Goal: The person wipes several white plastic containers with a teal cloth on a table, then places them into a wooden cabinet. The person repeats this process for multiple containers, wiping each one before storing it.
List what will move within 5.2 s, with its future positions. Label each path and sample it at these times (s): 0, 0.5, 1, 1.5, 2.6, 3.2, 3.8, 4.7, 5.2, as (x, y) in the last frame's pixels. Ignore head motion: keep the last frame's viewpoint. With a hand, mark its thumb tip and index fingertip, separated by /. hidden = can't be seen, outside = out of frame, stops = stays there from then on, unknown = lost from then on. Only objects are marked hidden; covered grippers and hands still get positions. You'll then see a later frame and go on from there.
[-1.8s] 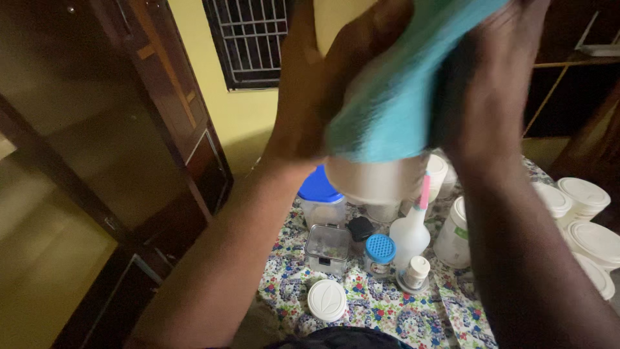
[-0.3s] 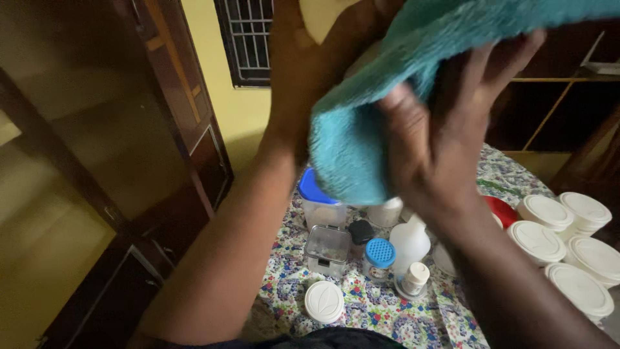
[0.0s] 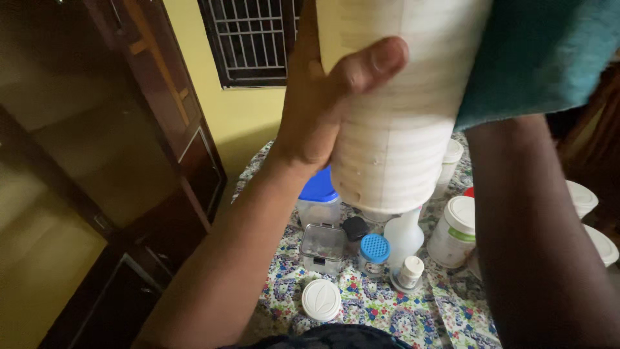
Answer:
plain white ribbed container: (397, 97) (376, 98) (285, 166) (286, 250) (296, 263) stops
white round lid: (321, 300) (321, 300) (321, 300) (321, 300) (349, 203) (343, 81) (364, 97) (336, 146) (322, 145)
teal cloth: (533, 58) (382, 191) (372, 203) (413, 157) (428, 119) (396, 88) (411, 112) (384, 128) (374, 139)
left hand: (387, 59)/(374, 6) (422, 109)/(348, 30) (295, 179)/(254, 146) (298, 262)/(264, 240) (341, 204)/(340, 192) (334, 32)/(358, 24) (336, 64)/(351, 56) (314, 89)/(352, 84) (314, 94)/(350, 91)
right hand: (418, 43)/(421, 20) (399, 114)/(365, 120) (377, 169)/(372, 159) (434, 121)/(426, 100) (433, 109)/(433, 82) (377, 114)/(383, 78) (399, 112)/(429, 73) (389, 135)/(384, 112) (367, 150)/(389, 116)

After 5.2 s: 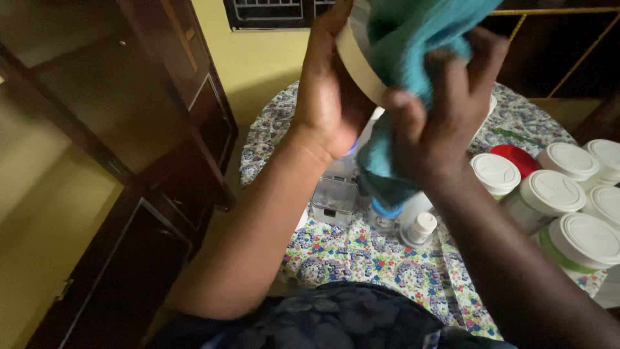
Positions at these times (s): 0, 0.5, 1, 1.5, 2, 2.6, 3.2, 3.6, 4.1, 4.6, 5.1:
plain white ribbed container: (303, 219) (303, 219) (303, 219) (303, 219) (279, 203) (248, 123) (293, 66) (330, 8) (327, 17) (396, 19) hidden
white round lid: (362, 53) (366, 63) (288, 172) (302, 218) (278, 188) (298, 104) (342, 16) outside outside hidden hidden
teal cloth: (412, 68) (382, 145) (354, 235) (384, 277) stops
left hand: (331, 17)/(376, 14) (332, 48)/(351, 58) (273, 145)/(281, 147) (284, 205)/(295, 202) (301, 211)/(275, 182) (314, 155)/(260, 89) (351, 103)/outside (392, 50)/outside (311, 52)/outside unknown
right hand: (393, 89)/(423, 47) (412, 33)/(426, 14) (360, 255)/(352, 238) (296, 245)/(295, 187) (276, 209)/(269, 166) (288, 133)/(295, 69) (368, 26)/outside outside outside outside (413, 58)/outside

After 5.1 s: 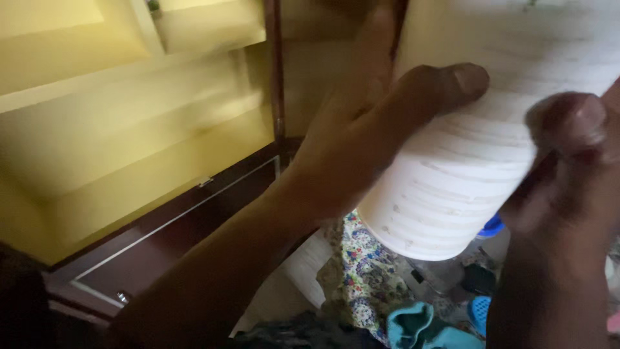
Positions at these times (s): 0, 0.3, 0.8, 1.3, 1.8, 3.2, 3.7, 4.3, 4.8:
plain white ribbed container: (470, 126) (290, 127) outside outside outside outside outside stops
white round lid: hidden hidden outside outside (7, 0) hidden hidden hidden hidden
left hand: (474, 85)/(432, 9) (284, 97)/(263, 9) (21, 63)/outside outside outside (7, 80)/outside (19, 90)/outside (6, 75)/outside (23, 50)/(60, 58)
right hand: (576, 133)/(543, 65) (390, 116)/(385, 58) (153, 80)/(157, 16) (86, 95)/(85, 12) (53, 94)/(55, 41) outside/(7, 22) (52, 83)/(66, 75) (121, 29)/(123, 7) (206, 53)/(187, 19)

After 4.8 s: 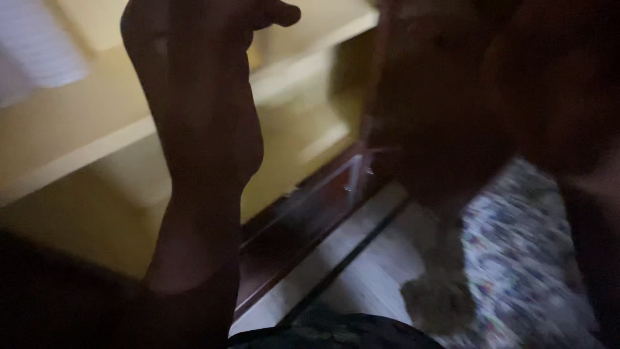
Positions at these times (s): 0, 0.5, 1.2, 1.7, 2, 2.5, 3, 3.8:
left hand: (268, 37)/(287, 46) outside unknown
right hand: (557, 22)/outside outside unknown

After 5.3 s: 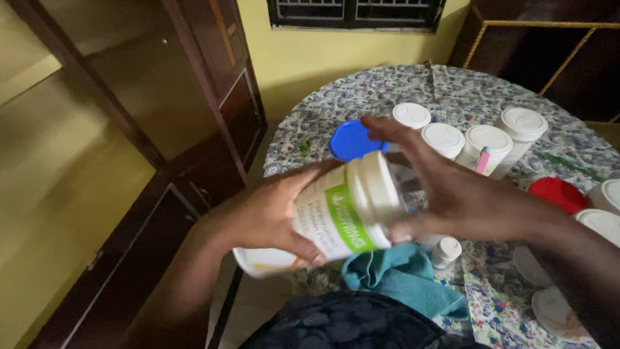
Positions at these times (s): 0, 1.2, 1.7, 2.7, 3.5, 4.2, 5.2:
teal cloth: (402, 281) (395, 266) (398, 114) (430, 211) (454, 104) (469, 138) (475, 84)
green-labelled Herbalife container: (315, 218) (267, 147) (309, 86) (379, 93) (418, 15) (425, 17) outside
white round lid: (387, 194) (369, 194) stops
left hand: (316, 269)/(344, 168) (271, 180)/(247, 111) (316, 108)/(292, 62) (370, 127)/(326, 41) (411, 27)/outside outside outside
right hand: (391, 236)/(371, 136) (359, 284)/(343, 258) (390, 156)/(437, 81) (482, 109)/(430, 109) outside (482, 8)/outside (483, 17)/outside

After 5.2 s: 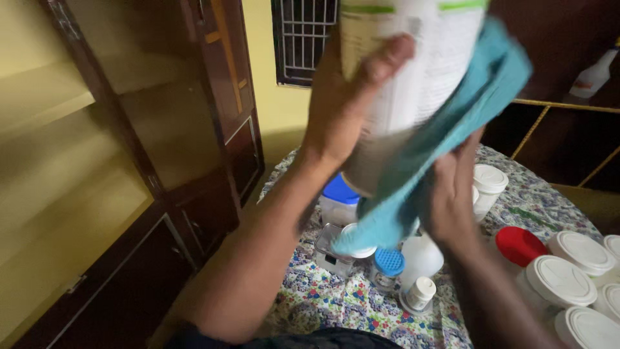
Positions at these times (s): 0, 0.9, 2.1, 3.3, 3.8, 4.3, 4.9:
teal cloth: (441, 145) (428, 152) (385, 217) (407, 242) (457, 248) (474, 250) (496, 258)
green-labelled Herbalife container: (402, 82) (404, 114) (380, 101) (374, 140) (307, 211) (305, 230) (297, 235)
left hand: (399, 65)/(401, 23) (402, 89)/(389, 83) (397, 156)/(325, 69) (383, 193)/(321, 109) (324, 210)/(291, 185) (320, 234)/(286, 214) (371, 255)/(349, 231)
right hand: (431, 99)/(495, 48) (418, 136)/(510, 86) (366, 137)/(389, 110) (375, 196)/(376, 176) (429, 251)/(429, 217) (453, 264)/(451, 229) (461, 260)/(460, 225)

